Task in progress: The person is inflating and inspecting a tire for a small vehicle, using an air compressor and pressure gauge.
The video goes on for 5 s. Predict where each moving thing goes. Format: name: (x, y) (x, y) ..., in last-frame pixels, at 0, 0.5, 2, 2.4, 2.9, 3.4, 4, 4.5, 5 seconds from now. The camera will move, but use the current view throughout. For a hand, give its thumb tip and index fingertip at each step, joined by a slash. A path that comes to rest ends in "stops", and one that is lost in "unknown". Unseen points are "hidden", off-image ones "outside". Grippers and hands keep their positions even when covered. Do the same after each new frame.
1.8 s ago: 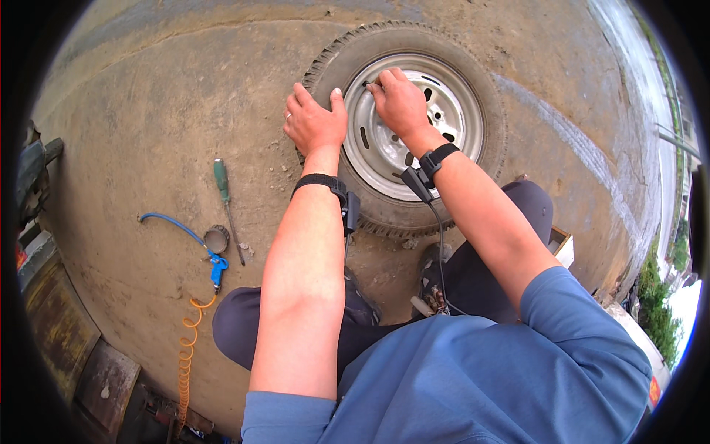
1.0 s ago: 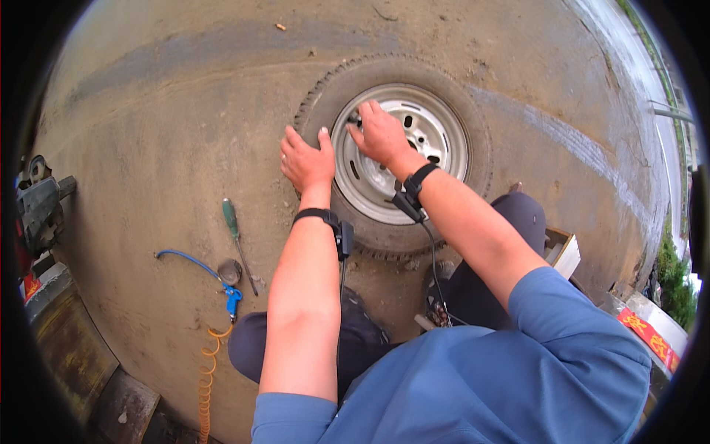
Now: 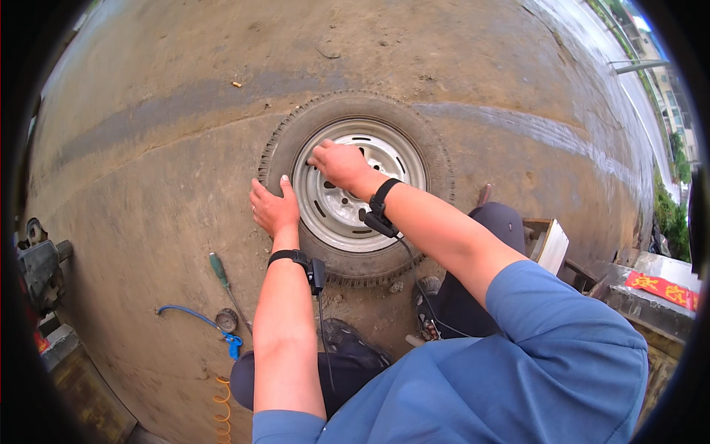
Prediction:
small tire on silver steel rim: (356, 185) (361, 186) (227, 228) (320, 275) (318, 267) (328, 243) (348, 250) (279, 199) (229, 188)
left hand: (284, 179)/(252, 181) (287, 175)/(255, 177) (255, 258)/(160, 198) (365, 312)/(188, 261) (367, 308)/(269, 228) (370, 296)/(266, 194) (362, 295)/(270, 184) (156, 130)/(123, 91) (80, 177)/(78, 174)
right hand: (318, 159)/(326, 152) (462, 179)/(442, 188) (288, 170)/(242, 198) (408, 271)/(323, 185) (411, 281)/(334, 168) (427, 270)/(333, 156) (424, 264)/(333, 161) (379, 189)/(329, 132) (372, 205)/(332, 145)

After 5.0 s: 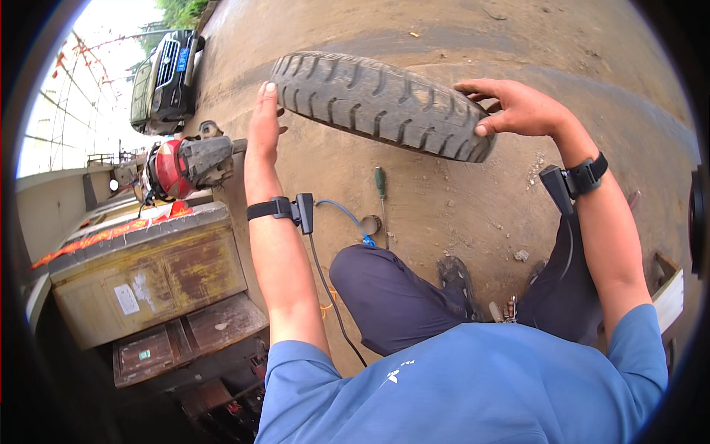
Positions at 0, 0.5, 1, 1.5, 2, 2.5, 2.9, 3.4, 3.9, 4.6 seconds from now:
small tire on silver steel rim: (379, 104) (382, 108) (385, 113) (384, 108) (384, 111) (367, 119) (359, 125) (383, 142) (374, 125) (375, 132)
left hand: (270, 85)/(268, 85) (264, 82)/(259, 81) (325, 95)/(284, 66) (330, 86)/(288, 57) (325, 88)/(287, 59) (304, 108)/(262, 74) (409, 175)/(382, 138) (345, 146)/(307, 106) (342, 122)/(312, 95) (331, 114)/(315, 99)
right hand: (482, 137)/(460, 85) (473, 125)/(450, 86) (436, 130)/(424, 84) (438, 118)/(423, 81) (448, 91)/(438, 63) (439, 163)/(413, 103) (449, 169)/(420, 112) (382, 105)/(384, 74) (370, 101)/(374, 58) (378, 120)/(378, 55)

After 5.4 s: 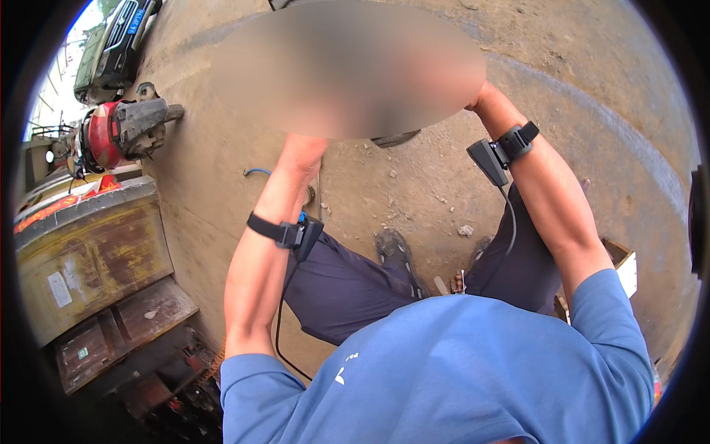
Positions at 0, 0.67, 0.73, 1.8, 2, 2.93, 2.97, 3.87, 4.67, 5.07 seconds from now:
small tire on silver steel rim: (366, 69) (366, 56) (365, 55) (369, 61) (376, 61) (385, 118) (384, 118) (390, 98) (392, 134) (391, 136)
left hand: (353, 98)/(355, 89) (310, 26)/(322, 20) (311, 25)/(322, 20) (298, 43)/(306, 26) (303, 71)/(316, 59) (339, 100)/(361, 87) (335, 94)/(357, 83) (316, 29)/(339, 31) (326, 89)/(345, 75) (318, 79)/(344, 61)
right hand: (398, 75)/(377, 49) (404, 38)/outside (406, 42)/outside (420, 132)/(390, 66) (436, 142)/(395, 74) (427, 113)/(411, 54) (427, 118)/(407, 52) (430, 103)/(408, 38) (441, 182)/(427, 73) (439, 173)/(417, 72)

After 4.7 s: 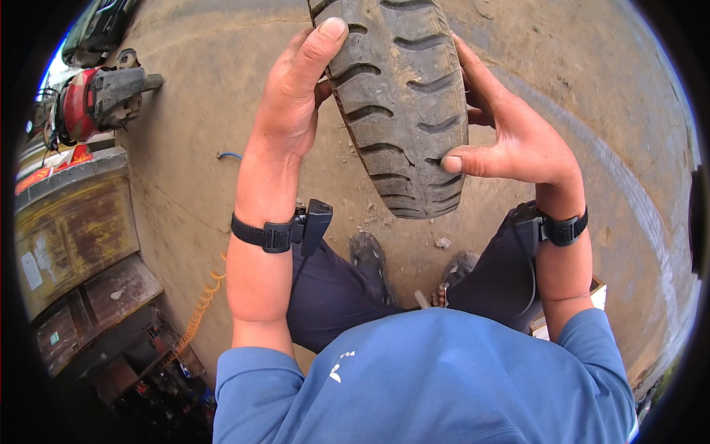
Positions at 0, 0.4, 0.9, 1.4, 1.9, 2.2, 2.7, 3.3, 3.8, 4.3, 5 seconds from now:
small tire on silver steel rim: (397, 94) (396, 96) (402, 77) (393, 52) (401, 30) (392, 54) (400, 48) (391, 33) (374, 14) (387, 13) hidden
left hand: (330, 19)/(353, 19) (323, 6)/(357, 2) (359, 46)/(382, 41) (357, 35)/(376, 21) (396, 90)/(392, 55) (345, 29)/(364, 22) (354, 30)/outside (345, 36)/(346, 5) (341, 19)/(357, 24) (349, 10)/(363, 26) unknown
right hand: (447, 163)/(451, 39) (448, 151)/(440, 35) (457, 52)/(426, 13) (445, 79)/(434, 22) (447, 130)/(428, 61) (439, 40)/(425, 29) outside/(415, 6) outside/(411, 1) (402, 26)/(420, 35) (401, 7)/(428, 32) unknown

